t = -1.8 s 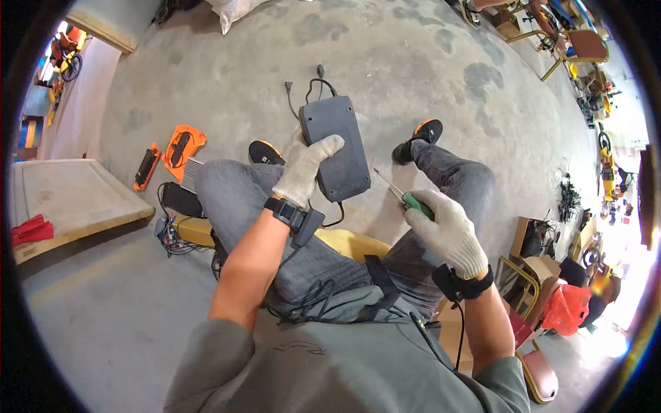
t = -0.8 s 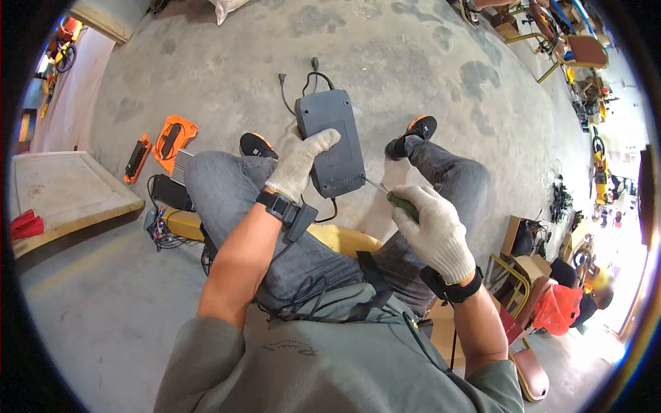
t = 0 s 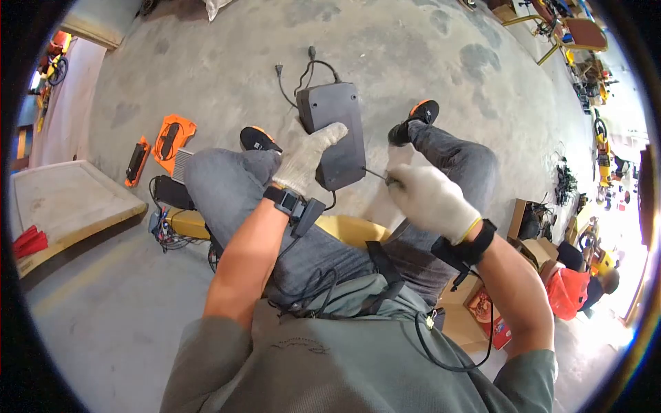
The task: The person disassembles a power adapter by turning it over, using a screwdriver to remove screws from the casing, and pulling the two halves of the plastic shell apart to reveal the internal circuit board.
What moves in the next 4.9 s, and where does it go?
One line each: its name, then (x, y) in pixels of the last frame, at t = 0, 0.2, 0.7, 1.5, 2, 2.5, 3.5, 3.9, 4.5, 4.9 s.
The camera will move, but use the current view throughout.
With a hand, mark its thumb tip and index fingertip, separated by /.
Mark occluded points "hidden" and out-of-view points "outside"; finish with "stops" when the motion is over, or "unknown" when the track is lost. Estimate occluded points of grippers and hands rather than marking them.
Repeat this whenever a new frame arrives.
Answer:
green-handled screwdriver: (391, 182) (387, 178) (393, 168) (393, 166) (397, 164) stops
right hand: (393, 186)/(401, 187) (390, 185)/(394, 174) (400, 176)/(393, 161) (397, 173)/(398, 147) (401, 166)/(405, 152) (408, 184)/(404, 164) (403, 158)/(404, 145) (408, 159)/(410, 147) (401, 163)/(403, 145) (402, 162)/(403, 143)

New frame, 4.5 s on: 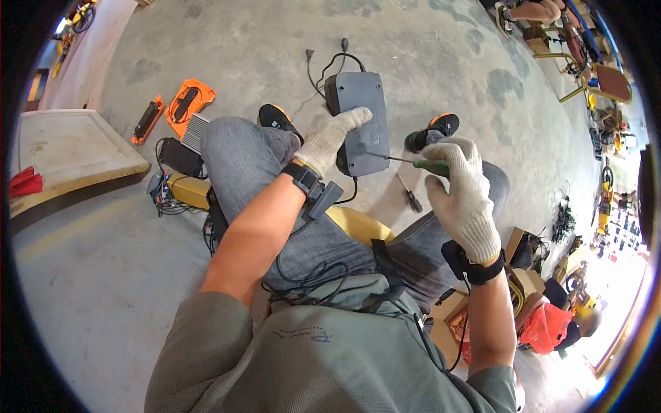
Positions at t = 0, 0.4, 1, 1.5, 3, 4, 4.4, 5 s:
green-handled screwdriver: (421, 163) (422, 163) (420, 167) (422, 165) (423, 164) (447, 157) (429, 150) (395, 157)
right hand: (428, 166)/(432, 149) (429, 165)/(433, 147) (429, 179)/(433, 163) (429, 171)/(431, 157) (434, 168)/(434, 154) (467, 163)/(461, 153) (437, 166)/(415, 153) (383, 158)/(393, 164)

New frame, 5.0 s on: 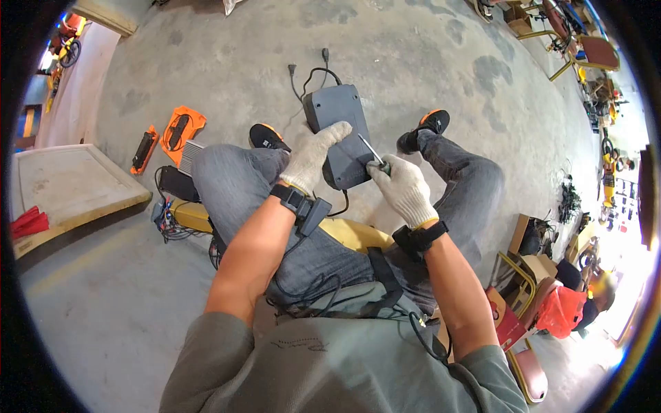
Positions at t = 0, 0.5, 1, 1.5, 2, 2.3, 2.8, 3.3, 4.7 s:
dark grey power adapter: (340, 136) (340, 138) (339, 141) (345, 146) (358, 158) (359, 162) (354, 158) (354, 152) (348, 143)
green-handled screwdriver: (382, 164) (376, 165) (409, 141) (390, 149) (390, 140) (393, 142) (398, 139) (414, 152) (407, 151)
left hand: (347, 128)/(339, 117) (345, 129)/(338, 120) (346, 133)/(339, 117) (352, 140)/(344, 124) (362, 152)/(366, 138) (365, 144)/(364, 127) (355, 138)/(353, 124) (358, 133)/(355, 116) (363, 135)/(349, 110)
right hand: (369, 167)/(381, 171) (373, 169)/(378, 170) (396, 144)/(396, 153) (377, 148)/(377, 159) (371, 153)/(366, 144) (373, 156)/(370, 146) (379, 140)/(379, 147) (418, 164)/(419, 150) (417, 146)/(402, 162)

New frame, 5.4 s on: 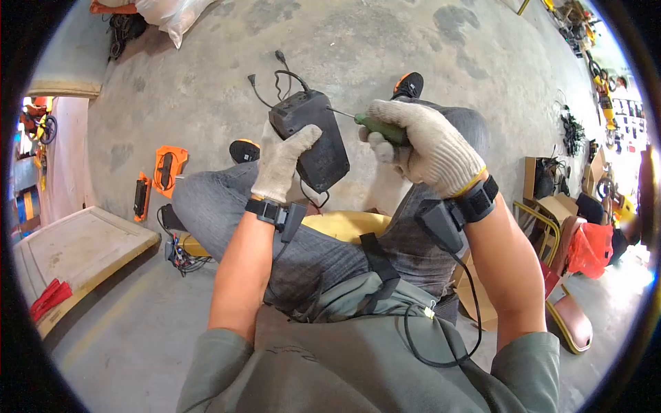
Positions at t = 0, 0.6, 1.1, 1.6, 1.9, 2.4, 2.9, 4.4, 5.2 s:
green-handled screwdriver: (367, 122) (367, 126) (352, 111) (342, 110) (348, 108) stops
right hand: (373, 105)/(367, 122) (368, 131)/(374, 127) (359, 110)/(363, 103) (353, 118)/(351, 106) (359, 97)/(372, 96) (366, 106)/(372, 98) (360, 103)/(364, 94) (355, 112)/(357, 101) (358, 111)/(362, 100)

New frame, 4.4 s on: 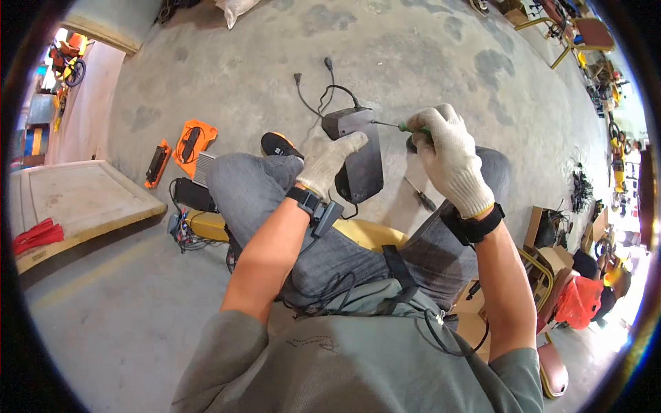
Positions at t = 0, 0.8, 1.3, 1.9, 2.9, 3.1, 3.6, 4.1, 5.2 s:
right hand: (414, 130)/(416, 122) (415, 130)/(419, 122) (415, 131)/(420, 119) (420, 123)/(422, 114) (415, 131)/(421, 120) (418, 129)/(419, 114) (425, 125)/(427, 112) (427, 127)/(429, 115) (432, 133)/(429, 120)

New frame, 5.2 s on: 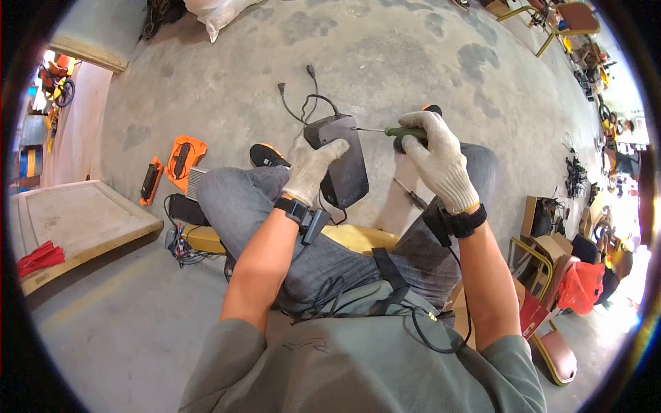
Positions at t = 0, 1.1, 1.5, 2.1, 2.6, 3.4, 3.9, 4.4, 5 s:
dark grey power adapter: (339, 160) (338, 158) (336, 158) (332, 155) (330, 143) (331, 132) (320, 137) (329, 130) (332, 147)
green-handled screwdriver: (393, 131) (379, 120) (373, 118) (379, 122) (389, 159) (396, 155) (395, 141) (396, 130) (392, 134)
left hand: (343, 144)/(338, 131) (345, 144)/(337, 128) (346, 146)/(331, 129) (343, 139)/(328, 126) (316, 122)/(315, 116) (326, 128)/(328, 122) (318, 132)/(319, 125) (329, 127)/(331, 126) (332, 143)/(330, 131)
right hand: (411, 135)/(407, 122) (361, 118)/(365, 141) (356, 123)/(360, 138) (361, 131)/(364, 139) (375, 156)/(370, 160) (378, 152)/(373, 158) (381, 144)/(382, 148) (386, 128)/(385, 135) (379, 150)/(375, 134)

